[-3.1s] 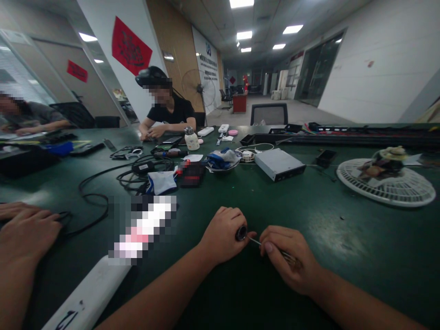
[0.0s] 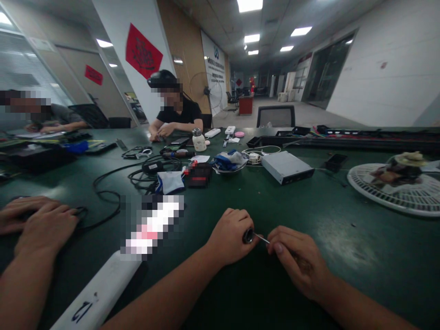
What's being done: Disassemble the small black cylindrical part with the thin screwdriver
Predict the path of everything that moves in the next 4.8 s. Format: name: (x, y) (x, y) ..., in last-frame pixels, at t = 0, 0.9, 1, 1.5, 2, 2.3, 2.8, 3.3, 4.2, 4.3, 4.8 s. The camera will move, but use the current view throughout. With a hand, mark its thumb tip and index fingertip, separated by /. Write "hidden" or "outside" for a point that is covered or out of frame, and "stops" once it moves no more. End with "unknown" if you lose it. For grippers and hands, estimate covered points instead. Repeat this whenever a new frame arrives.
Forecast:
small black cylindrical part: (248, 236) (247, 237) (247, 236) (247, 236) (247, 237) (248, 237) (247, 235) (242, 220) (253, 228) (253, 230) (253, 235)
thin screwdriver: (276, 247) (277, 251) (278, 255) (282, 249) (277, 254) (279, 253) (280, 254) (267, 244) (289, 225) (289, 228) (285, 222)
small round lens: hidden hidden hidden hidden hidden hidden (260, 252) (262, 243) (264, 229) (263, 232) hidden
left hand: (259, 239)/(251, 235) (259, 238)/(251, 235) (259, 238)/(252, 235) (259, 239)/(252, 236) (259, 239)/(252, 236) (259, 240)/(253, 237) (259, 238)/(252, 236) (240, 223)/(243, 219) (256, 236)/(260, 224) (258, 239)/(260, 226) (255, 241)/(264, 230)
right hand: (274, 249)/(272, 260) (274, 250)/(272, 262) (273, 252)/(272, 266) (276, 248)/(273, 261) (276, 252)/(273, 267) (273, 252)/(270, 264) (272, 253)/(271, 264) (257, 267)/(265, 258) (269, 236)/(281, 237) (270, 235)/(283, 238) (268, 233)/(275, 230)

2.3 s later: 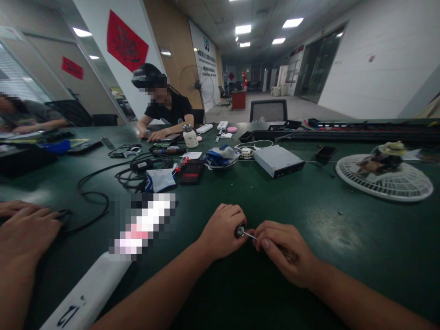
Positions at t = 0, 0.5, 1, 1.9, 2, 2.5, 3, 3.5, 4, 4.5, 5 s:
small black cylindrical part: (240, 231) (239, 229) (234, 215) (245, 222) (245, 224) (244, 228) (237, 220) (238, 224) (238, 227) stops
thin screwdriver: (268, 244) (270, 245) (258, 237) (278, 217) (278, 220) (275, 214) (267, 236) (265, 234) (263, 238) (262, 244) (270, 239)
small round lens: hidden (250, 245) (252, 236) (255, 222) (254, 225) hidden hidden hidden hidden hidden hidden
left hand: (251, 233)/(245, 230) (250, 231)/(244, 229) (232, 218)/(235, 214) (248, 230)/(251, 217) (250, 232)/(252, 219) (247, 234)/(255, 223) (237, 221)/(241, 216) (241, 223)/(241, 220) (243, 224)/(240, 222) (246, 226)/(241, 224) (246, 227)/(242, 224)
right hand: (262, 243)/(260, 255) (262, 244)/(261, 255) (248, 259)/(256, 250) (260, 229)/(271, 229) (261, 227)/(273, 230) (259, 226)/(265, 223) (268, 234)/(254, 237) (263, 234)/(252, 240) (263, 238)/(254, 245) (261, 244)/(253, 252) (263, 237)/(256, 245)

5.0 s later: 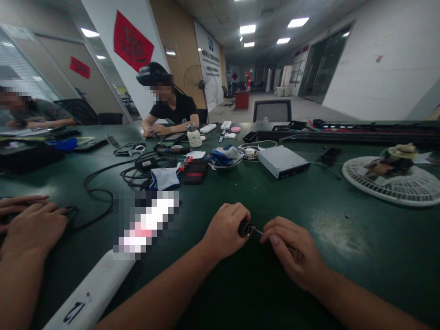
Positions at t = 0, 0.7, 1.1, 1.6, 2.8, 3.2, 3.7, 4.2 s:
thin screwdriver: (276, 240) (271, 248) (271, 250) (275, 245) (273, 221) (267, 225) (267, 221) (271, 219)
left hand: (251, 227)/(247, 224) (248, 227)/(246, 225) (247, 227)/(246, 226) (247, 226)/(246, 225) (244, 222)/(254, 220) (244, 225)/(256, 225) (245, 225)/(252, 217) (244, 227)/(247, 220)
right hand: (269, 238)/(261, 246) (267, 248)/(262, 257) (266, 247)/(261, 256) (268, 243)/(264, 253) (261, 230)/(260, 226) (259, 243)/(262, 235) (265, 241)/(260, 236) (264, 240)/(268, 234)

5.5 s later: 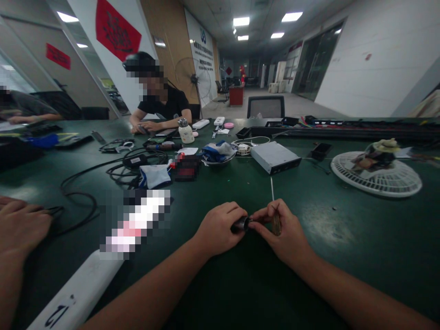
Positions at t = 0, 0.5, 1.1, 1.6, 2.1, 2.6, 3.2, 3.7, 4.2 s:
small black cylindrical part: (241, 225) (242, 228) (232, 219) (234, 221) (235, 222) stops
thin screwdriver: (274, 206) (273, 207) (262, 220) (262, 241) (265, 238) (262, 236) (261, 243) stops
left hand: (243, 227)/(246, 221) (246, 231)/(252, 223) (234, 215)/(233, 213) (232, 218)/(235, 217) (234, 218)/(236, 218) (234, 219)/(236, 218) (234, 220)/(237, 219) (234, 219)/(236, 219) (232, 223)/(238, 221)
right hand: (252, 224)/(268, 218) (254, 226)/(267, 219) (272, 225)/(255, 224) (259, 237)/(253, 250) (262, 235)/(258, 250) (261, 237)/(258, 250) (259, 243)/(256, 257) (260, 239)/(260, 255) (260, 241)/(256, 253)

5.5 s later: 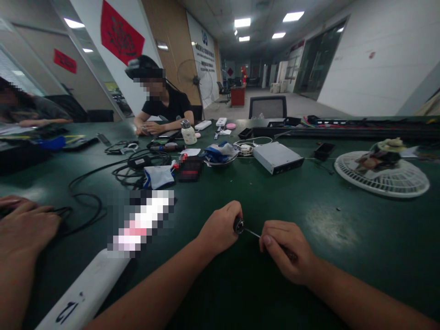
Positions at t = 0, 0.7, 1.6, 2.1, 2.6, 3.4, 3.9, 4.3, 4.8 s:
thin screwdriver: (269, 241) (268, 222) (272, 216) (276, 218) (275, 219) (267, 235) (270, 238) (267, 244) (271, 244)
small round lens: hidden (249, 243) (252, 226) (250, 226) (252, 231) hidden hidden hidden hidden
left hand: (234, 225)/(239, 222) (230, 219)/(236, 216) (245, 231)/(245, 222) (251, 237)/(251, 225) (252, 237)/(250, 228) (243, 219)/(239, 215) (244, 222)/(241, 220) stops
right hand: (263, 239)/(262, 254) (265, 232)/(259, 232) (256, 229)/(265, 224) (256, 229)/(270, 228) (257, 230)/(271, 228) (278, 238)/(257, 238) (264, 238)/(252, 243) (261, 243)/(253, 251) (263, 238)/(257, 251)

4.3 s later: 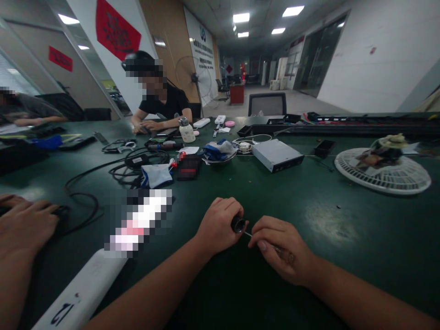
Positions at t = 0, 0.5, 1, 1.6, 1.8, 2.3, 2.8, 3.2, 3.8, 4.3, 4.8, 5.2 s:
small black cylindrical part: (238, 225) (238, 227) (239, 226) (239, 226) (239, 226) (239, 227) (236, 215) (236, 212) (236, 214) (241, 219) stops
thin screwdriver: (267, 244) (271, 244) (269, 248) (269, 244) (272, 241) (269, 244) (266, 218) (263, 216) (260, 218) (263, 215) (266, 215) (270, 214)
left hand: (244, 222)/(241, 221) (244, 223)/(240, 222) (244, 223)/(241, 222) (245, 224)/(241, 222) (245, 224)/(241, 222) (245, 224)/(241, 223) (242, 216)/(239, 212) (246, 214)/(239, 209) (239, 218)/(240, 208) (241, 225)/(246, 216) stops
right hand: (260, 242)/(252, 251) (262, 237)/(256, 251) (261, 243)/(257, 256) (261, 240)/(259, 255) (262, 236)/(261, 251) (260, 241)/(259, 255) (259, 221)/(255, 221) (259, 229)/(255, 226) (262, 231)/(256, 231) (262, 230)/(260, 227) (262, 226)/(262, 227) (258, 223)/(266, 226)

